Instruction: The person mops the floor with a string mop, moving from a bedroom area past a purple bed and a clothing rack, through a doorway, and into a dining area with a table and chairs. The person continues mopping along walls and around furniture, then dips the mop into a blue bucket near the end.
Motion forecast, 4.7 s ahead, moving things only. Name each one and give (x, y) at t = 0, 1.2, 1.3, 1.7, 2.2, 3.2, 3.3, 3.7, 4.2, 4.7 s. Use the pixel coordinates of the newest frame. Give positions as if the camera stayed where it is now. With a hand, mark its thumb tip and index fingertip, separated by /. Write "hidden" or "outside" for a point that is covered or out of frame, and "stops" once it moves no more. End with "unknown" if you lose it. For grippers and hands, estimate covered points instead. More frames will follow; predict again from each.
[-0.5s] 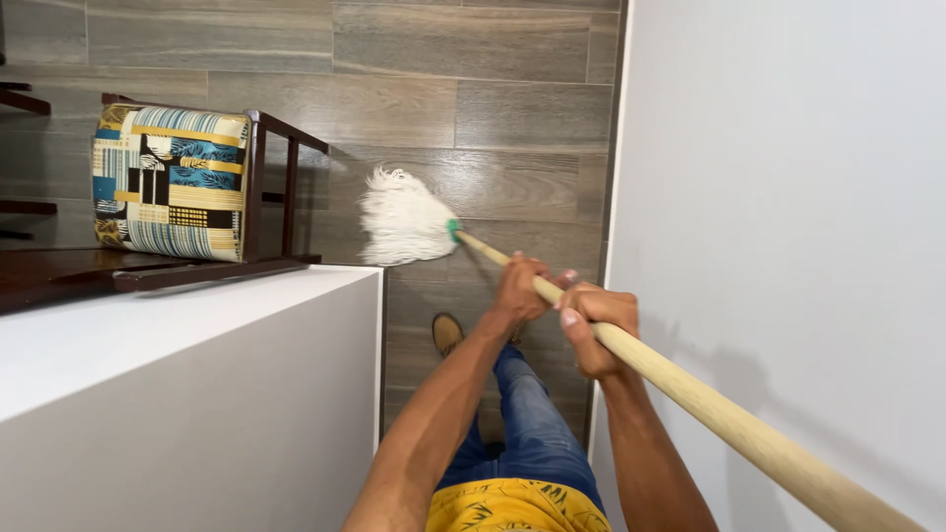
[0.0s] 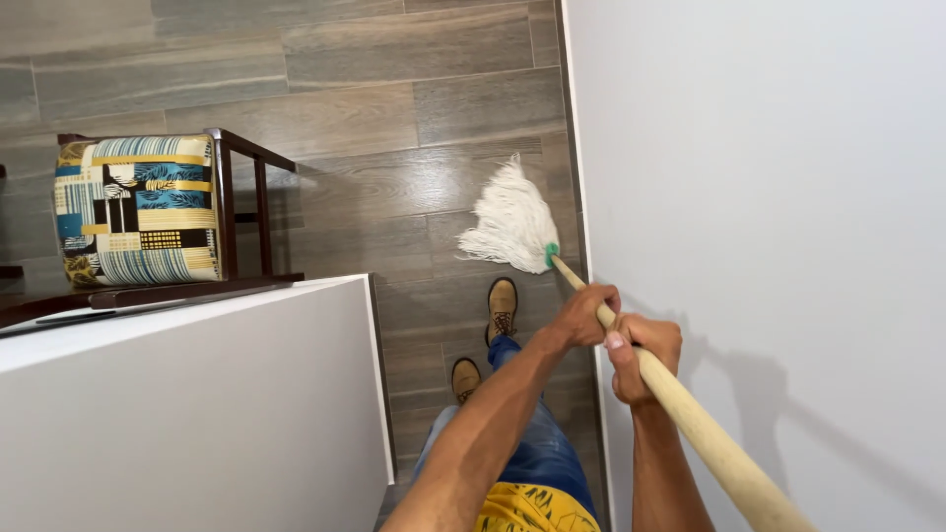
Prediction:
white string mop with wooden handle: (576, 282) (458, 385) (475, 386) (552, 371) (623, 387) (564, 448) (541, 457) (467, 500) outside outside
left hand: (621, 331)/(618, 312) (505, 410)/(501, 407) (524, 408)/(516, 406) (611, 392)/(589, 405) (689, 422)/(658, 427) (616, 473)/(612, 470) (594, 480)/(591, 476) (527, 482)/(514, 488) (611, 531)/outside outside
right hand: (614, 330)/(625, 367) (560, 443)/(557, 473) (574, 443)/(575, 476) (653, 467)/(658, 502) (724, 493)/outside (702, 519)/outside (671, 529)/outside outside outside outside

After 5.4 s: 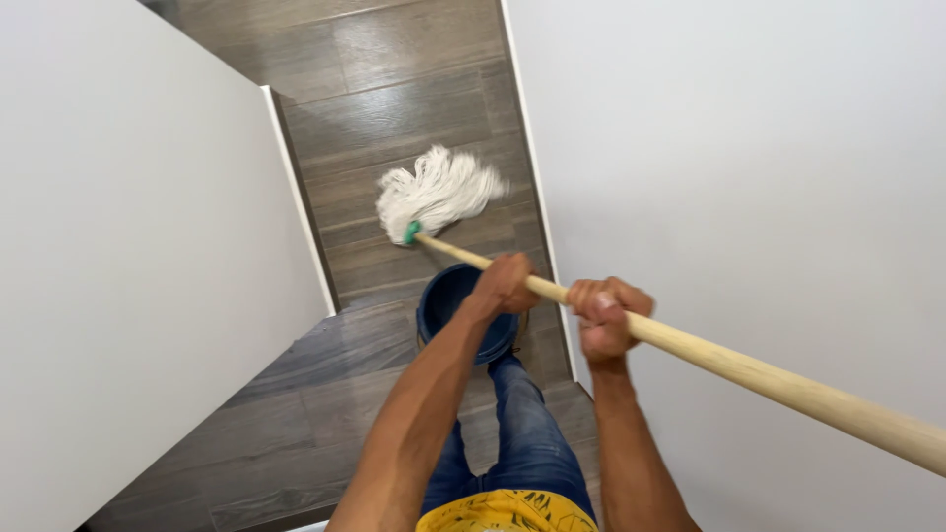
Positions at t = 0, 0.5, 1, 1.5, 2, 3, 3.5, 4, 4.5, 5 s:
white string mop with wooden handle: (475, 260) (389, 288) (529, 244) (544, 270) (418, 180) (374, 320) (454, 280) (567, 289) (585, 359) (565, 436)
left hand: (535, 294)/(533, 289) (456, 290)/(448, 304) (593, 278)/(581, 284) (596, 335)/(579, 334) (450, 239)/(455, 228) (439, 309)/(425, 327) (513, 260)/(498, 275) (623, 296)/(600, 304) (631, 362)/(626, 360) (608, 434)/(597, 431)
right hand: (598, 294)/(601, 324) (469, 312)/(484, 347) (620, 297)/(623, 342) (670, 367)/(666, 392) (488, 265)/(472, 270) (419, 325)/(434, 365) (504, 330)/(527, 364) (630, 351)/(640, 387) (653, 391)/(660, 425) (619, 490)/(626, 531)

